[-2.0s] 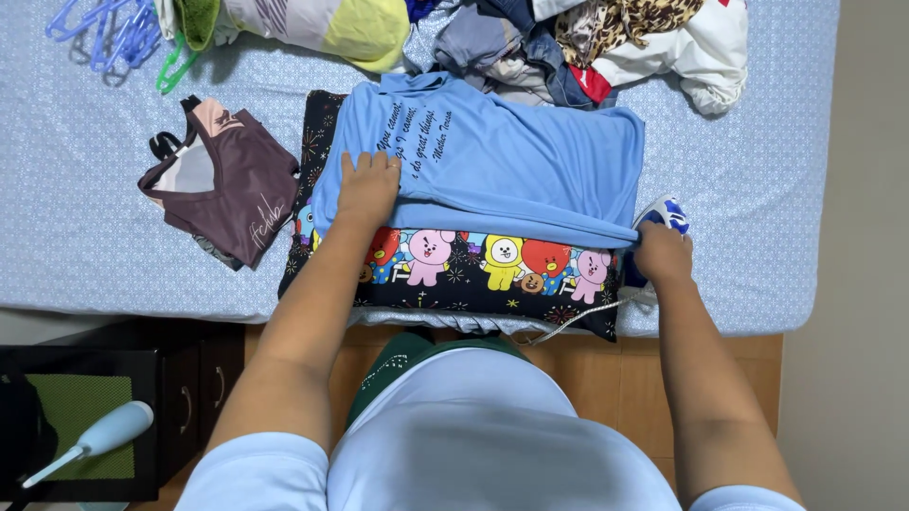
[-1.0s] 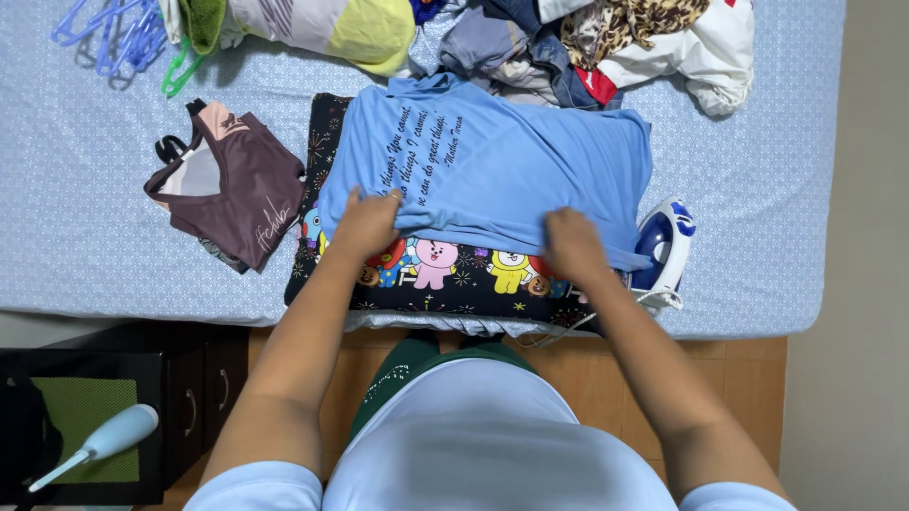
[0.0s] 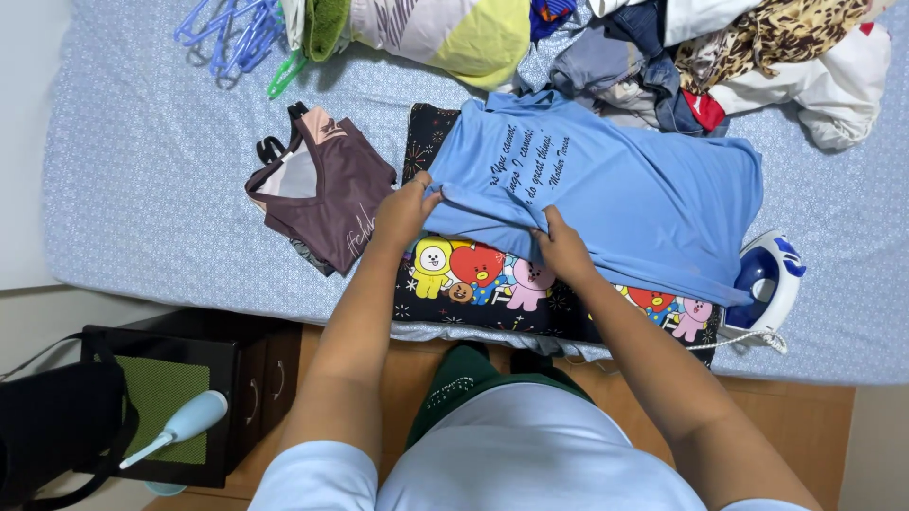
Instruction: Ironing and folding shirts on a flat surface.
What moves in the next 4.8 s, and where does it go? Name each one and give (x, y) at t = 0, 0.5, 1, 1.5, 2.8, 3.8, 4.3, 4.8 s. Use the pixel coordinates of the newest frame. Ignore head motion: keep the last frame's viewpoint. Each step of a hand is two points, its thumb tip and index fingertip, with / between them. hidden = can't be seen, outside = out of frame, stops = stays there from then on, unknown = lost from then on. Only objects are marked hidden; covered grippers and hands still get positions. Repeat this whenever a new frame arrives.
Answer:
left hand: (441, 195)/(425, 186) (436, 223)/(421, 216) (424, 204)/(418, 209) (435, 225)/(443, 203) (396, 238)/(407, 218) (599, 270)/(594, 253) (592, 266)/(589, 246) (620, 241)/(618, 219)
right hand: (532, 230)/(543, 222) (508, 241)/(525, 226) (518, 204)/(532, 177) (515, 222)/(484, 199) (552, 231)/(565, 221) (696, 299)/(702, 288) (741, 304)/(731, 288) (769, 226)/(775, 208)

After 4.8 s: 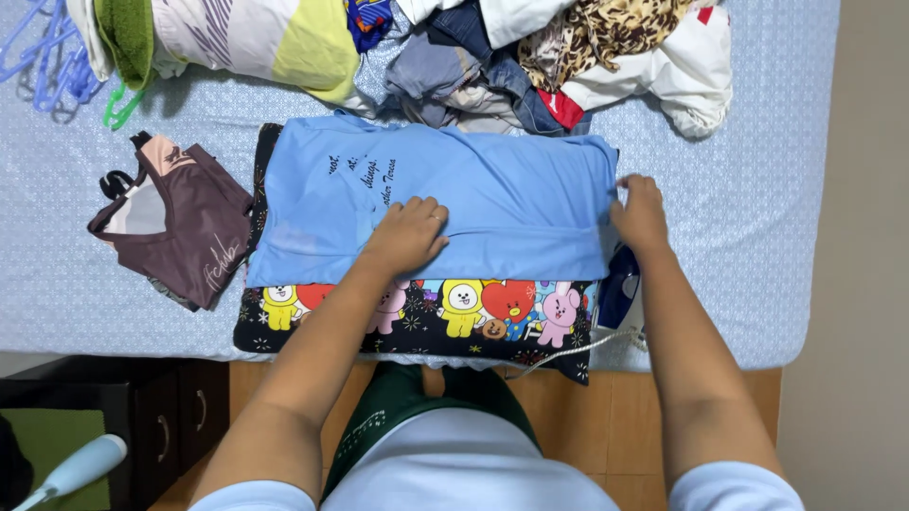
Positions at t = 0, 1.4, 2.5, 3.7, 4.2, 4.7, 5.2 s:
light blue T-shirt with black printed quote: (433, 202) (436, 204) (470, 199) (452, 206) (448, 202) (452, 205) (438, 213)
left hand: (445, 242)/(439, 220) (476, 225)/(470, 215) (330, 194)/(317, 189) (275, 279)/(266, 278) (328, 209)/(302, 182) (306, 197)/(290, 188) (490, 290)/(496, 271)
right hand: (614, 207)/(617, 188) (596, 231)/(601, 226) (408, 215)/(394, 199) (472, 293)/(463, 279) (370, 245)/(381, 209) (408, 231)/(407, 211) (606, 251)/(629, 243)

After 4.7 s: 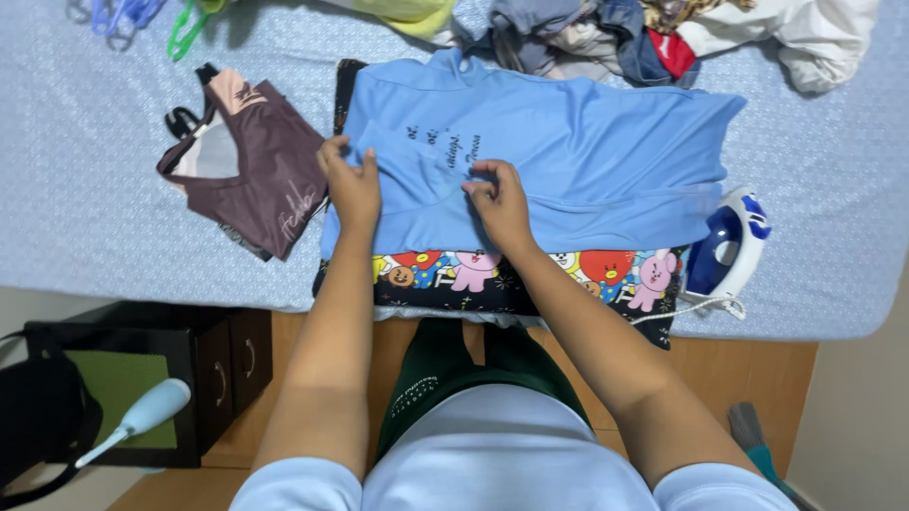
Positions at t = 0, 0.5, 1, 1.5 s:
light blue T-shirt with black printed quote: (528, 162) (502, 170) stops
left hand: (371, 149)/(353, 138) (563, 253)/(571, 234) (555, 216)/(570, 192) (559, 196)/(566, 189)
right hand: (478, 189)/(479, 167) (675, 214)/(701, 206) (682, 222)/(690, 226) (685, 217)/(695, 217)

